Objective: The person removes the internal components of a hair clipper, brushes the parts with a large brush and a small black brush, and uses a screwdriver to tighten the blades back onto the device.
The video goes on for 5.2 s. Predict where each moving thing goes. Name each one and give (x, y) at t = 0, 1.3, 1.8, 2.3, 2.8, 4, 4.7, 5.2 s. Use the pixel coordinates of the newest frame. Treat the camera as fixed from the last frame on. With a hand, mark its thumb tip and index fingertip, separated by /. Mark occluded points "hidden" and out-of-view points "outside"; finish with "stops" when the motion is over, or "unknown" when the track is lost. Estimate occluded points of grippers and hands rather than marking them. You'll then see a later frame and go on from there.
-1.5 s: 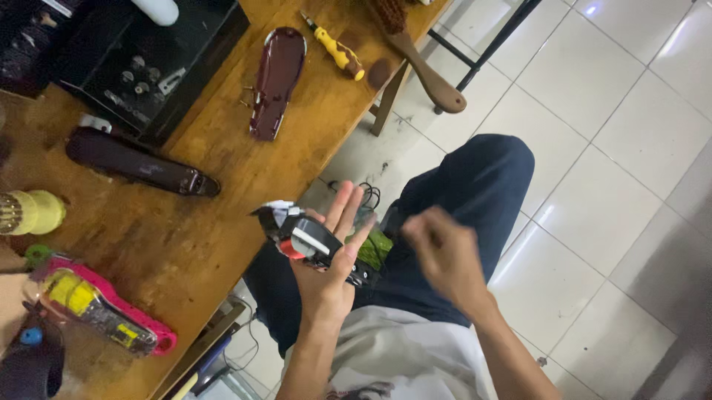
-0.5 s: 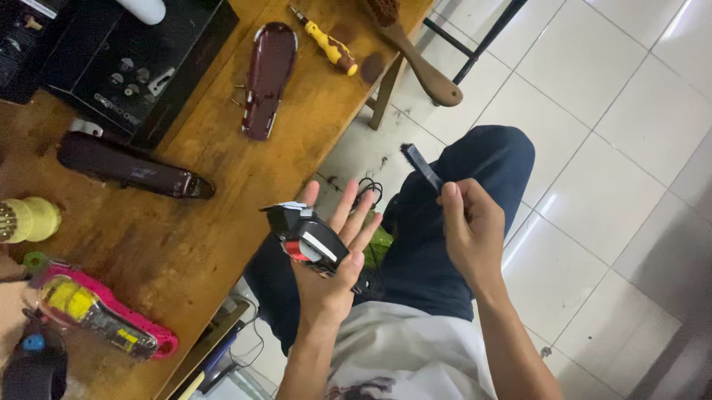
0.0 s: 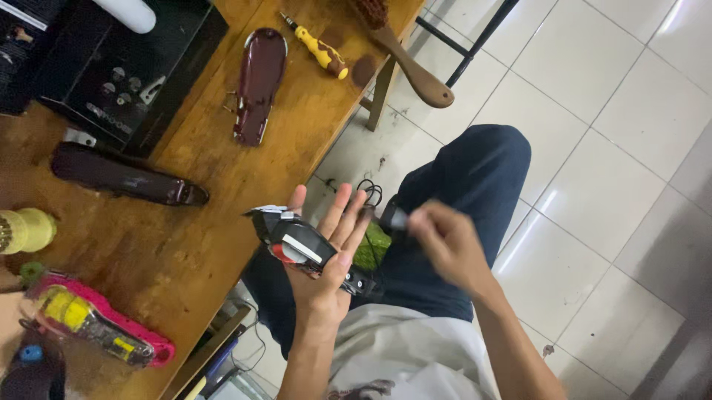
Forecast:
opened black hair clipper with red coil: (300, 246) (309, 242) (306, 244) (302, 244) (304, 244) (316, 241) (341, 240) (339, 237)
small black brush: (400, 221) (382, 230) (389, 232) (411, 225) (394, 243) (382, 241) (380, 228) (381, 209)
left hand: (349, 255)/(301, 187) (363, 235)/(353, 232) (357, 235)/(348, 219) (351, 234)/(346, 231) (353, 236)/(345, 234) (360, 242)/(345, 215) (364, 274)/(345, 220) (284, 276)/(332, 216)
right hand: (413, 218)/(413, 229) (408, 225)/(414, 263) (415, 229)/(422, 264) (437, 222)/(446, 258) (420, 235)/(433, 272) (404, 239)/(403, 248) (398, 218)/(403, 224) (415, 195)/(418, 200)

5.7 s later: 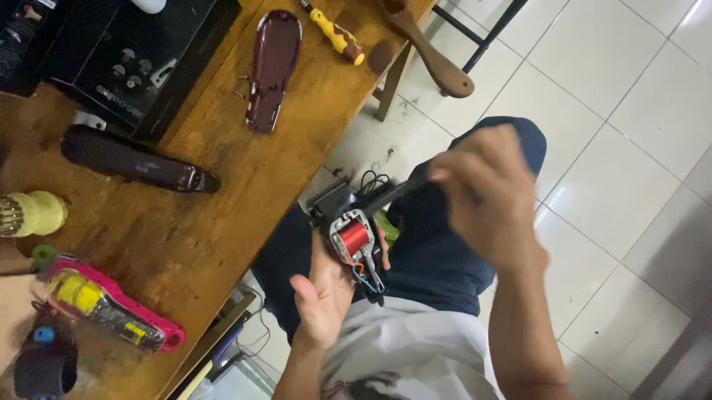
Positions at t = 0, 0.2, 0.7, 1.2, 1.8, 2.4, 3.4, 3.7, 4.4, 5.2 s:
opened black hair clipper with red coil: (352, 234) (349, 246) (335, 238) (310, 228) (324, 232) (299, 222) (285, 217) (272, 218) (292, 212) (273, 219)
small black brush: (400, 190) (364, 236) (417, 175) (425, 210) (365, 222) (391, 212) (340, 236) (376, 244) (371, 250) (380, 262)
left hand: (286, 286)/(346, 214) (282, 282)/(366, 229) (265, 281)/(334, 209) (248, 267)/(316, 203) (267, 262)/(316, 201) (247, 247)/(309, 200) (246, 244)/(285, 187) (229, 243)/(273, 184) (227, 253)/(293, 187) (222, 250)/(268, 184)
right hand: (438, 164)/(435, 165) (390, 226)/(397, 221) (447, 166)/(448, 164) (433, 226)/(425, 200) (405, 232)/(396, 207) (407, 232)/(394, 209) (377, 252)/(371, 228) (398, 250)/(388, 229) (396, 254)/(379, 233) (400, 268)/(390, 250)

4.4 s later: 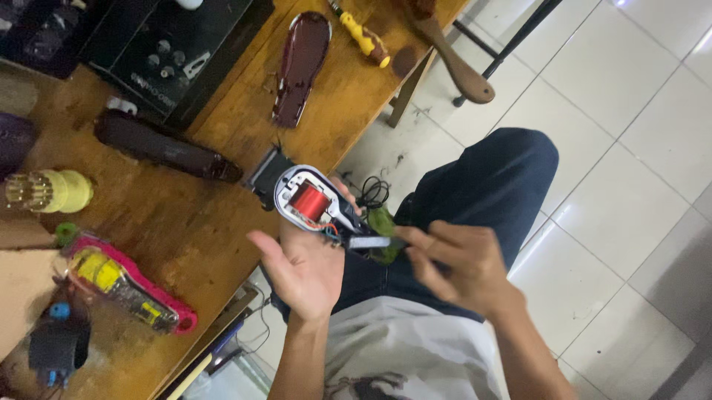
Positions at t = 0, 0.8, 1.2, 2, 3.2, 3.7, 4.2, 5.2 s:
opened black hair clipper with red coil: (309, 201) (290, 207) (286, 205) (289, 213) (263, 230) (288, 226) (311, 219) (299, 194)
small black brush: (385, 242) (392, 255) (396, 245) (362, 236) (350, 79) (346, 75) stops
large wooden brush: (443, 46) (443, 46) (443, 46) (443, 46) (443, 46) (426, 30) (495, 33) (370, 230)
left hand: (245, 237)/(311, 176) (241, 233)/(287, 172) (240, 229)/(292, 176) (241, 242)/(286, 180) (214, 260)/(264, 192) (228, 253)/(292, 194) (252, 241)/(317, 190) (260, 221)/(312, 179)
right hand: (409, 248)/(394, 226) (411, 262)/(403, 244) (407, 252)/(402, 232) (379, 252)/(379, 228) (355, 96)/(370, 98) (444, 79)/(471, 51) (502, 112)/(502, 81) (399, 270)/(402, 222)

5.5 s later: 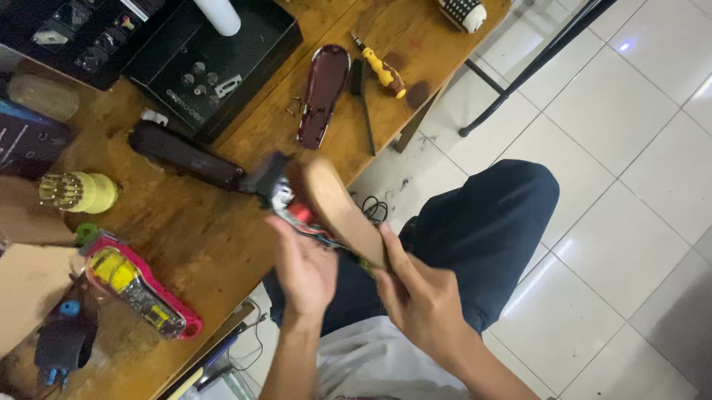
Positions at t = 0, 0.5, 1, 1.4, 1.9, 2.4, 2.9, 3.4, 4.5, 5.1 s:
opened black hair clipper with red coil: (296, 209) (322, 216) (319, 211) (304, 198) (300, 198) (328, 215) (316, 217) (277, 216) (300, 231) (320, 238)
large wooden brush: (356, 228) (370, 218) (358, 212) (372, 252) (415, 262) (453, 221) (425, 241) (383, 261) (385, 268) (384, 256)
left hand: (268, 224)/(307, 187) (345, 224)/(315, 197) (319, 225)/(348, 191) (253, 227)/(313, 180) (240, 232)/(304, 181) (262, 241)/(343, 199) (256, 247)/(325, 192) (228, 248)/(279, 185) (256, 267)/(300, 196) (288, 258)/(321, 209)
right hand: (381, 269)/(391, 223) (395, 259)/(407, 216) (386, 259)/(394, 213) (397, 280)/(398, 240) (452, 283)/(448, 245) (466, 255)/(479, 208) (439, 268)/(447, 223) (403, 287)/(401, 244) (394, 290)/(400, 250) (404, 282)/(413, 239)

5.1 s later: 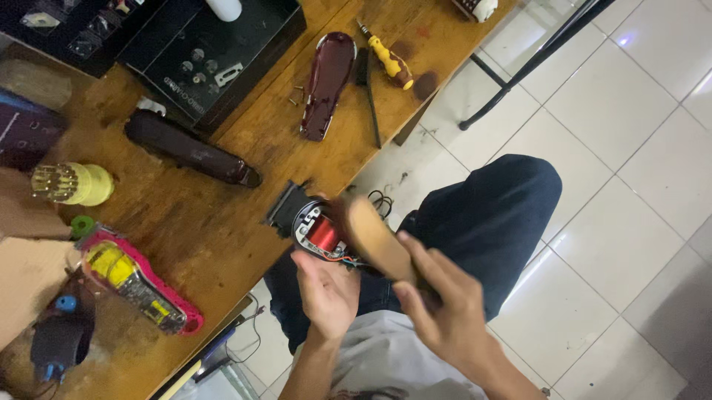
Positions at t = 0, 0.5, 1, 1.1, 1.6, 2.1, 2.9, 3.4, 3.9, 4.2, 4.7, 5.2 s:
opened black hair clipper with red coil: (322, 233) (310, 233) (318, 228) (324, 232) (343, 218) (345, 238) (340, 232) (303, 214) (294, 215) (326, 228) (306, 212) (288, 202)
large wooden brush: (387, 251) (396, 255) (410, 236) (423, 226) (388, 264) (433, 225) (452, 227) (413, 263) (382, 268) (367, 224) (378, 235) (379, 249)
left hand: (290, 254)/(323, 204) (275, 259)/(307, 202) (280, 256)/(311, 199) (288, 264)/(323, 205) (300, 270)/(342, 212) (295, 263)/(343, 208) (290, 253)/(340, 205) (254, 238)/(305, 183) (249, 246)/(297, 188) (295, 247)/(336, 205) (265, 233)/(311, 187) (242, 226)/(289, 173)
right hand: (409, 278)/(417, 234) (406, 278)/(415, 241) (414, 266)/(426, 227) (424, 262)/(439, 222) (414, 281)/(424, 236) (444, 262)/(452, 218) (460, 264)/(466, 221) (427, 289)/(432, 249) (392, 292)/(401, 250) (383, 256)/(395, 209) (388, 263)/(397, 220) (388, 279)/(398, 235)

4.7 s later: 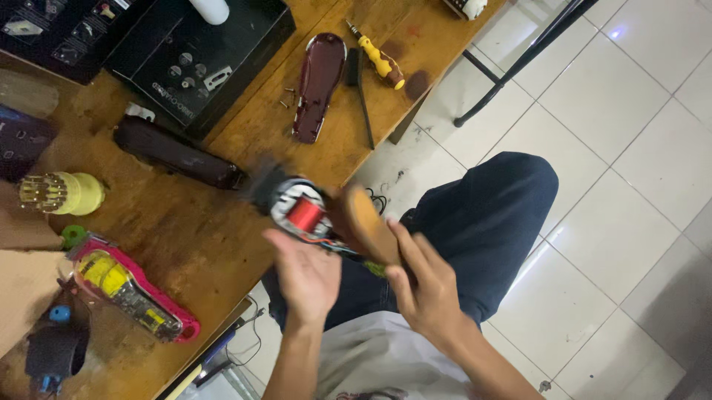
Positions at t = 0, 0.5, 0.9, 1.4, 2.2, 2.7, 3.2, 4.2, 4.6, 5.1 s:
opened black hair clipper with red coil: (304, 213) (286, 203) (331, 223) (317, 205) (305, 202) (343, 228) (313, 211) (324, 217) (333, 223) (331, 220)
large wooden brush: (376, 236) (378, 249) (360, 201) (370, 220) (359, 230) (380, 217) (375, 233) (414, 258) (379, 230) (377, 229)
left hand: (263, 235)/(308, 188) (239, 229)/(286, 174) (304, 237)/(339, 194) (310, 232)/(348, 197) (280, 238)/(332, 193) (309, 240)/(349, 201) (276, 229)/(321, 190) (333, 223)/(332, 196) (315, 249)/(328, 198) (321, 245)/(335, 199)
right hand: (387, 263)/(395, 220) (387, 279)/(397, 235) (382, 241)/(399, 193) (385, 253)/(400, 207) (373, 265)/(389, 219) (392, 252)/(407, 210) (387, 264)/(398, 221) (417, 284)/(430, 245) (390, 261)/(404, 219) (388, 261)/(402, 217)

